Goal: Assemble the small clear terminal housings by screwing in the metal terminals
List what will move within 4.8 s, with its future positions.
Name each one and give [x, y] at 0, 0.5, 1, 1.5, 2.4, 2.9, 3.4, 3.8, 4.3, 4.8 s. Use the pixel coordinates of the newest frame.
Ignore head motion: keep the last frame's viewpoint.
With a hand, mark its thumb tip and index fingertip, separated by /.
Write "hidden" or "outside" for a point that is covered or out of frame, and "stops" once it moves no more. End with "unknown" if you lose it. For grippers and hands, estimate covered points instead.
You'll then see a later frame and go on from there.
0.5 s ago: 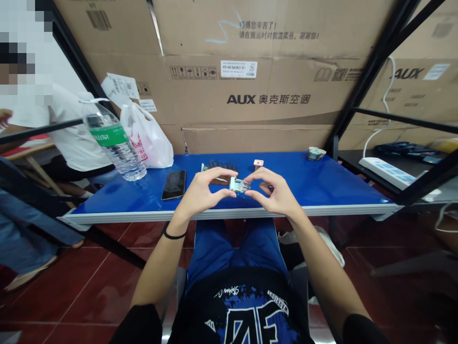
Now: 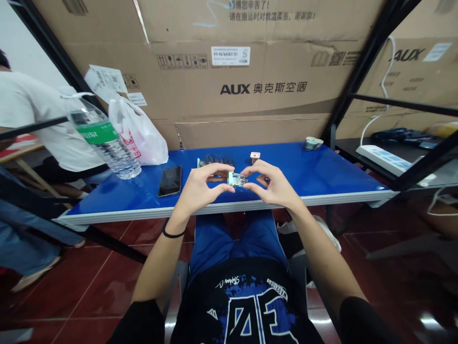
pale green terminal block: [233, 179] [232, 180] [234, 183] [234, 182] [208, 163] [220, 167] [219, 163] [217, 168] stops
left hand: [238, 189]/[235, 171] [235, 190]/[236, 172] [236, 191]/[236, 175] [237, 187]/[240, 177] [212, 171]/[208, 156] [222, 175]/[220, 157] [221, 170]/[221, 153] [229, 182]/[224, 158] [218, 172]/[223, 159] [213, 168]/[221, 156]
right hand: [242, 187]/[240, 179] [243, 185]/[237, 176] [242, 183]/[240, 187] [235, 182]/[236, 181] [229, 172]/[234, 161] [234, 178]/[227, 161] [223, 175]/[222, 160] [222, 174]/[223, 166] [223, 178]/[223, 165] [221, 175]/[221, 163]

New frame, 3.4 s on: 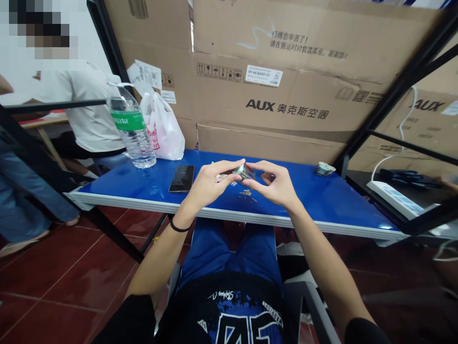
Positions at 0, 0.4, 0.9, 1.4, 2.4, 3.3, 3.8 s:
pale green terminal block: [240, 170] [237, 174] [237, 175] [236, 172] [235, 173] [277, 176] [274, 177]
smoky clear housing cover: [248, 174] [244, 179] [245, 177] [242, 177] [238, 180] [275, 180] [271, 181]
left hand: [242, 177]/[245, 161] [247, 191]/[246, 167] [238, 179]/[245, 167] [235, 174]/[244, 164] [246, 180]/[246, 160] [201, 185]/[174, 162] unknown
right hand: [243, 182]/[243, 168] [242, 182]/[242, 173] [241, 186]/[242, 173] [240, 182]/[242, 171] [234, 178]/[236, 171] [274, 180]/[279, 177] [287, 175]/[288, 172]

